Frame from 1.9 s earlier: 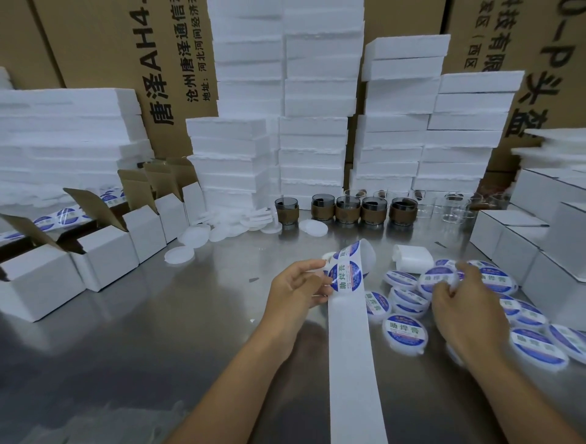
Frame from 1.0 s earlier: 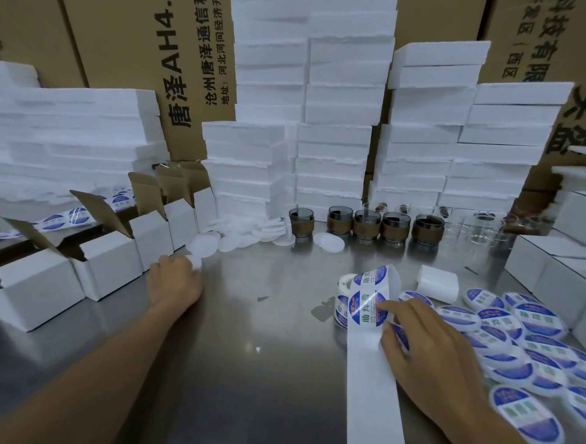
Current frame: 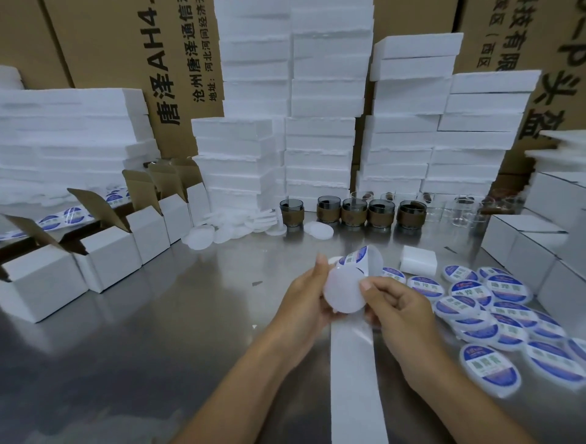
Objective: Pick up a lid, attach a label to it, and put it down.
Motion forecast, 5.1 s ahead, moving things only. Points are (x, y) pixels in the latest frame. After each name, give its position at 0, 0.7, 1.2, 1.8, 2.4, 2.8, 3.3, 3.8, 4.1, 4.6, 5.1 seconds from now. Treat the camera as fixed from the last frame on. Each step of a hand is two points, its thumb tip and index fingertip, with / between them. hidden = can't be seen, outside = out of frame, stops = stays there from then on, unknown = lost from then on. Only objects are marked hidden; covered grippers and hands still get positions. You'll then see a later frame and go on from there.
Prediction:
round white plastic lid: (345, 289) (312, 289) (316, 298) (322, 304) (328, 311) (329, 310) (313, 295) (314, 297) (315, 288) (334, 297) (338, 300)
label roll with white backing strip: (353, 343) (363, 334) (345, 340) (355, 343) (355, 345) (358, 346) (349, 346) (363, 352) (356, 356) stops
round blue and white sticker: (352, 286) (352, 286) (352, 286) (351, 291) (355, 297) (356, 301) (344, 296) (344, 303) (359, 282) (335, 293) (339, 295)
left hand: (330, 256)/(356, 272) (318, 269)/(325, 259) (337, 273)/(348, 280) (348, 276)/(356, 284) (344, 272)/(361, 280) (354, 280)/(366, 288) (330, 273)/(338, 276) (334, 276)/(340, 278) (299, 246)/(322, 261) (303, 251)/(352, 268) (314, 256)/(358, 274)
right hand: (361, 281)/(355, 282) (379, 280)/(386, 262) (361, 289)/(363, 281) (357, 292)/(364, 270) (358, 298)/(365, 282) (363, 300)/(367, 289) (360, 306)/(361, 300) (370, 298)/(368, 301) (369, 289)/(373, 290) (342, 292)/(347, 291) (345, 294)/(352, 295)

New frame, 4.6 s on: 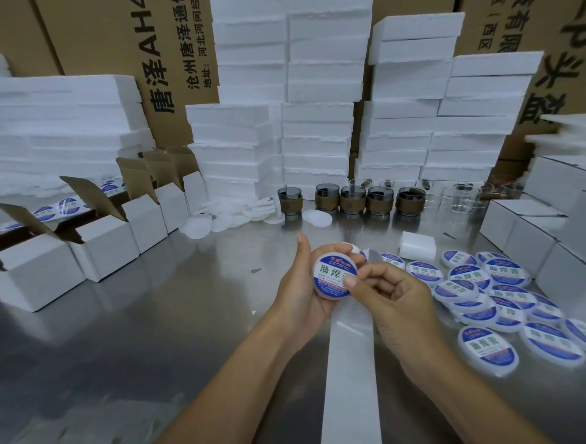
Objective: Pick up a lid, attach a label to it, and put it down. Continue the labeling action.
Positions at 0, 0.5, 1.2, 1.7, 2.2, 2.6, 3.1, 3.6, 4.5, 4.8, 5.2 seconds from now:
round white plastic lid: (334, 276) (338, 278) (343, 281) (348, 286) (347, 275) (353, 265) (360, 266) (397, 247) (386, 258) stops
round white plastic lid: (197, 227) (197, 227) (197, 227) (197, 227) (197, 227) (197, 227) (197, 227) (197, 227) (197, 227) (200, 221) (274, 210)
label roll with white backing strip: (353, 333) (353, 333) (353, 333) (353, 333) (353, 333) (353, 333) (353, 333) (354, 327) (358, 315) stops
round blue and white sticker: (334, 276) (338, 278) (343, 281) (348, 286) (347, 275) (354, 265) (360, 265) (397, 246) (386, 257) stops
left hand: (302, 235)/(351, 252) (313, 240)/(357, 258) (356, 268)/(367, 258) (352, 259)/(374, 258) (352, 259)/(358, 260) (357, 267)/(356, 256) (366, 276)/(360, 253) (345, 269)/(346, 251) (222, 227)/(217, 217) (226, 225)/(223, 226) (270, 210)/(271, 216)
right hand: (342, 276)/(347, 274) (345, 278)/(352, 279) (348, 275)/(361, 283) (355, 268)/(367, 280) (355, 272)/(351, 272) (362, 266)/(369, 248) (372, 264)/(376, 251) (407, 252)/(413, 228) (393, 267)/(391, 254) (390, 267)/(388, 257) (399, 266)/(393, 248)

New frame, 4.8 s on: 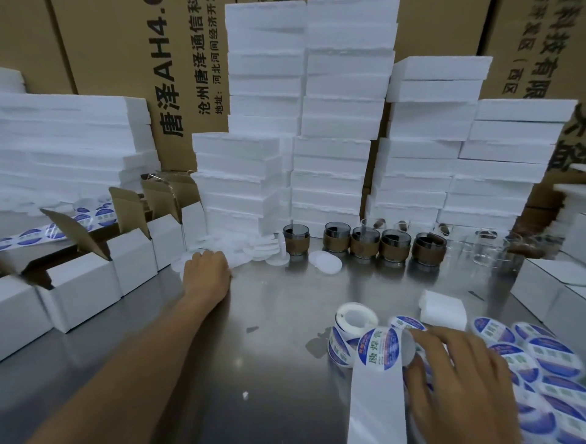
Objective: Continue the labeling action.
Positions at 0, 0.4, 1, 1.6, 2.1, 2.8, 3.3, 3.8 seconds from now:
round white plastic lid: (194, 261) (279, 264) (403, 361) (337, 357) (336, 363) (350, 387) (349, 392) (347, 397)
label roll with white backing strip: (378, 389) (378, 389) (378, 389) (378, 389) (391, 418) (353, 437) outside outside
round blue and white sticker: (378, 348) (378, 348) (378, 348) (378, 348) (378, 348) (373, 370) (374, 370) (395, 394)
left hand: (224, 265)/(220, 265) (274, 260)/(275, 267) (360, 329)/(388, 335) (332, 320)/(344, 309) (327, 326)/(338, 312) (383, 355)/(390, 356) (365, 340)/(389, 356) (368, 351)/(383, 364)
right hand: (418, 349)/(414, 332) (433, 356)/(423, 327) (410, 345)/(413, 340) (404, 350)/(419, 356) (412, 358)/(425, 331) (398, 364)/(400, 352) (391, 367)/(392, 352) (420, 378)/(416, 393)

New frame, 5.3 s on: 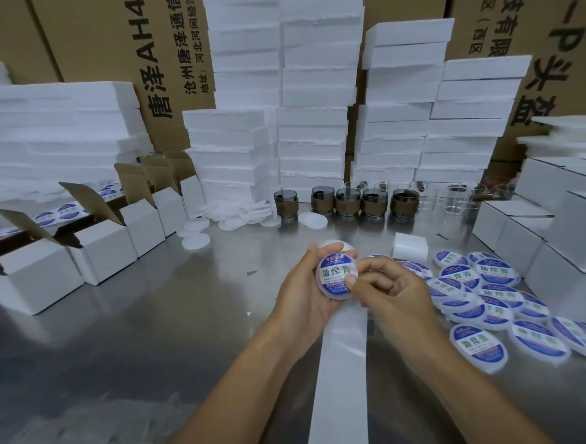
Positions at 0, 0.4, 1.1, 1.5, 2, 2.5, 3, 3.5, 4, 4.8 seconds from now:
round white plastic lid: (337, 276) (339, 277) (339, 277) (342, 278) (347, 280) (340, 277) (351, 268) (360, 272) (352, 266) (403, 252)
round blue and white sticker: (337, 275) (338, 276) (340, 277) (342, 279) (347, 281) (341, 278) (351, 269) (361, 273) (353, 266) (404, 253)
left hand: (312, 246)/(344, 251) (318, 246)/(346, 251) (343, 268)/(351, 248) (346, 270)/(354, 251) (352, 271)/(362, 247) (346, 260)/(358, 250) (352, 265)/(352, 256) (366, 278)/(356, 253) (362, 274)/(351, 255) (322, 252)/(331, 254)
right hand: (342, 275)/(347, 269) (342, 278)/(352, 274) (345, 276)/(355, 276) (356, 267)/(354, 278) (361, 269)/(365, 278) (354, 267)/(355, 279) (355, 264)/(364, 259) (379, 255)/(373, 261) (364, 260)/(365, 255) (410, 253)/(414, 230)

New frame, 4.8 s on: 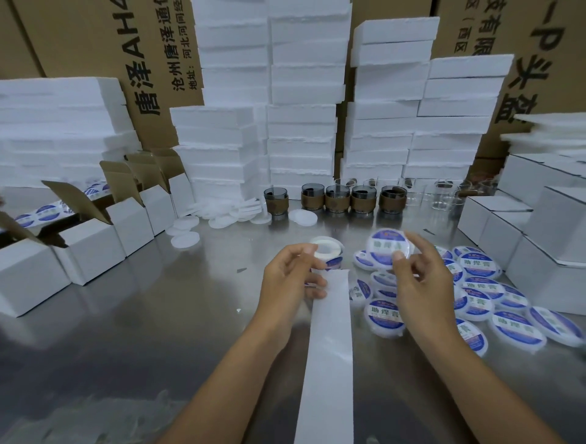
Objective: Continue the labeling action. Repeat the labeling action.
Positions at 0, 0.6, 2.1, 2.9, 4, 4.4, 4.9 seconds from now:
round white plastic lid: (389, 247) hidden hidden (416, 274) stops
round white plastic lid: (185, 240) (185, 240) (338, 257) (279, 264) (283, 263) (291, 271) (300, 279)
label roll with white backing strip: (331, 333) (331, 333) (331, 333) (340, 357) (318, 321) (326, 324) (335, 327)
round blue and white sticker: (389, 247) hidden hidden (416, 273) stops
left hand: (310, 248)/(319, 250) (274, 244)/(281, 241) (323, 257)/(341, 252) (283, 238)/(287, 238) (312, 245)/(314, 256) unknown
right hand: (396, 247)/(400, 225) (398, 273)/(408, 249) (358, 251)/(353, 246) (313, 280)/(319, 268) (298, 298)/(293, 300) unknown

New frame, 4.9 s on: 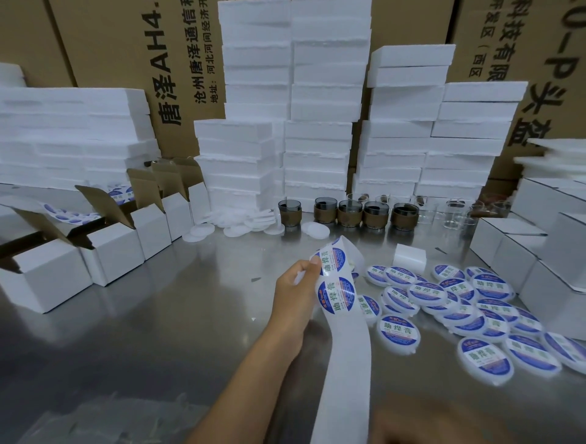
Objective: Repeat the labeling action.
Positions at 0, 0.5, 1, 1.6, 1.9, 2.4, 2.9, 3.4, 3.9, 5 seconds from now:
round white plastic lid: (317, 292) (325, 301) (325, 301) (313, 288) (310, 287) (313, 281) (338, 293) stops
label roll with white backing strip: (353, 341) (359, 344) (363, 349) (352, 346) (346, 344) (329, 371) stops
round blue and white sticker: (336, 295) (356, 303) (358, 299) (347, 311) (350, 307) (357, 272) (337, 291) stops

